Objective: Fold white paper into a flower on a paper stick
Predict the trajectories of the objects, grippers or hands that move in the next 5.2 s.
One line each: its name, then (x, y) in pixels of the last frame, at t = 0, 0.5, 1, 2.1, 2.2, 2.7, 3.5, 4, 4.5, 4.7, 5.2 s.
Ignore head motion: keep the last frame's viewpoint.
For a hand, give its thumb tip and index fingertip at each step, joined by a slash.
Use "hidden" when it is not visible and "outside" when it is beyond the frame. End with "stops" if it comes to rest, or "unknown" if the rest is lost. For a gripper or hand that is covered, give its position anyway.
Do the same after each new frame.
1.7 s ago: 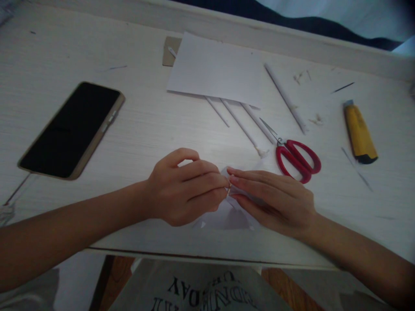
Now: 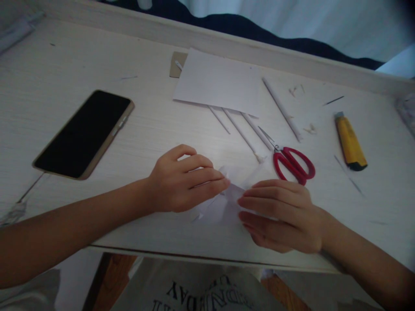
right hand: (249, 226)/(243, 223) (243, 210)/(238, 209) (237, 206)/(234, 201) (234, 216)/(228, 202) (235, 212)/(227, 203) (235, 210)/(228, 200) (234, 212)/(230, 202) (229, 218)/(232, 204) (241, 204)/(237, 199) (241, 203)/(237, 197) (243, 199)/(238, 196)

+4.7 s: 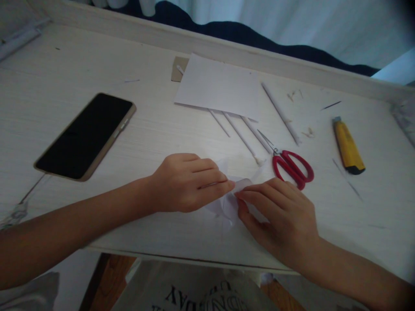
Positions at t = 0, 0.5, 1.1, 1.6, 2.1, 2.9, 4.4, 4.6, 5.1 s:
left hand: (222, 191)/(232, 188) (223, 195)/(232, 191) (223, 195)/(232, 191) (224, 196)/(232, 191) (225, 196)/(232, 192) (223, 197)/(228, 191) (219, 191)/(222, 189) (219, 192)/(222, 188) (221, 192)/(227, 189)
right hand: (241, 205)/(237, 199) (242, 202)/(237, 198) (242, 202)/(237, 196) (240, 199)/(238, 197) (238, 199)/(235, 197) (236, 201)/(232, 196) (246, 195)/(241, 184) (241, 205)/(246, 186) (255, 191)/(252, 183)

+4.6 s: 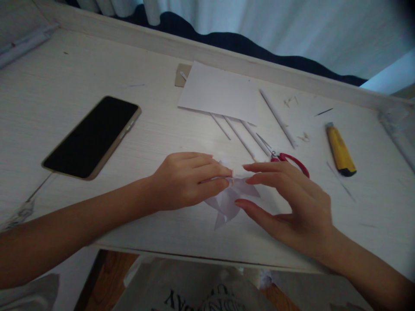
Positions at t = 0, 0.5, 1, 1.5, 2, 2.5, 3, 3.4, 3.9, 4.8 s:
left hand: (222, 190)/(225, 187) (224, 190)/(229, 188) (224, 191)/(229, 190) (224, 193)/(231, 193) (226, 190)/(229, 188) (225, 192)/(229, 191) (224, 196)/(223, 196) (225, 197)/(224, 195) (222, 196)/(222, 194) (223, 193)/(215, 194)
right hand: (243, 203)/(247, 185) (256, 190)/(253, 182) (247, 189)/(233, 175) (242, 192)/(233, 180) (241, 194)/(234, 183) (243, 191)/(237, 183) (241, 188)/(238, 179) (238, 189)/(237, 182) (237, 189)/(237, 183) (237, 185)/(232, 178)

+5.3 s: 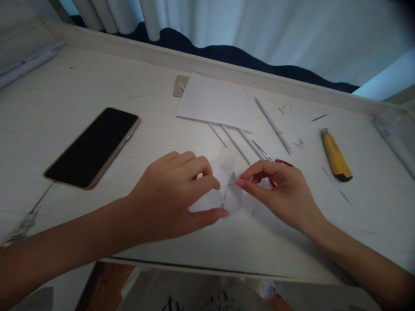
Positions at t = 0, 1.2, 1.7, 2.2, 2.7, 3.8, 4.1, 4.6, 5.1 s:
white folded paper pinwheel flower: (231, 187) (232, 207) (233, 211) (235, 212) (235, 215) (235, 217) stops
left hand: (224, 211)/(215, 189) (220, 198)/(224, 201) (224, 199)/(228, 204) (224, 201)/(233, 208) (225, 204)/(234, 211) (232, 226)/(237, 217) (234, 234)/(240, 219) (234, 232)/(239, 219) (234, 237)/(240, 223)
right hand: (239, 182)/(242, 181) (244, 217)/(238, 205) (246, 224)/(229, 210) (251, 219)/(240, 215) (251, 227)/(240, 226) (251, 231)/(241, 228) (249, 230)/(241, 227) (252, 237)/(242, 234) (248, 231)/(242, 234)

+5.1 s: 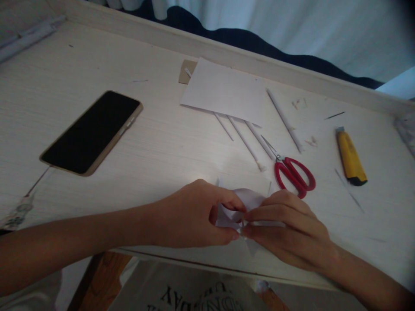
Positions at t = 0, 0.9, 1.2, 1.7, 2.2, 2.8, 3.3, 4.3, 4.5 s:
white folded paper pinwheel flower: (241, 219) (246, 219) (246, 220) (245, 220) (243, 221) (237, 216) (232, 207) (234, 217) (235, 218)
left hand: (237, 237)/(243, 222) (236, 229)/(245, 221) (235, 227)/(246, 223) (237, 228)/(240, 214) (237, 231)/(232, 222) (227, 220)/(230, 212) (223, 241)/(224, 223) (229, 262)/(238, 250) (226, 262)/(237, 253)
right hand: (251, 232)/(246, 234) (261, 219)/(254, 211) (259, 218)/(249, 212) (259, 217)/(250, 217) (256, 218)/(247, 217) (246, 214)/(240, 212) (243, 213)/(241, 209) (245, 220)/(243, 222) (244, 218)/(241, 220)

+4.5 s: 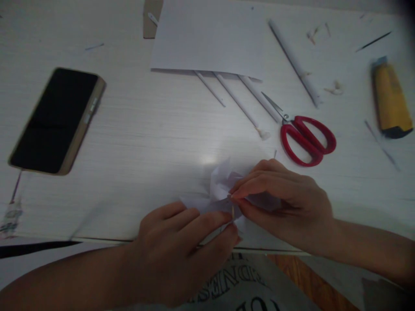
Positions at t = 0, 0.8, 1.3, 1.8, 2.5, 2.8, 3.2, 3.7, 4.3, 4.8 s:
white folded paper pinwheel flower: (229, 199) (231, 203) (233, 206) (234, 212) (234, 215) (235, 216) (234, 217) (231, 218) stops
left hand: (222, 246)/(234, 236) (223, 236)/(231, 222) (226, 236)/(229, 217) (231, 242)/(230, 206) (238, 244)/(227, 212) (239, 243)/(227, 213) (235, 243)/(229, 214) (232, 240)/(223, 219) (230, 235)/(222, 220) (229, 237)/(221, 223)
right hand: (240, 198)/(235, 201) (247, 203)/(241, 204) (248, 204)/(243, 208) (247, 209)/(243, 212) (244, 208)/(243, 216) (244, 208)/(245, 216) (243, 208)/(246, 215) (239, 211)/(242, 216) (236, 210)/(242, 216) (238, 215)/(245, 219)

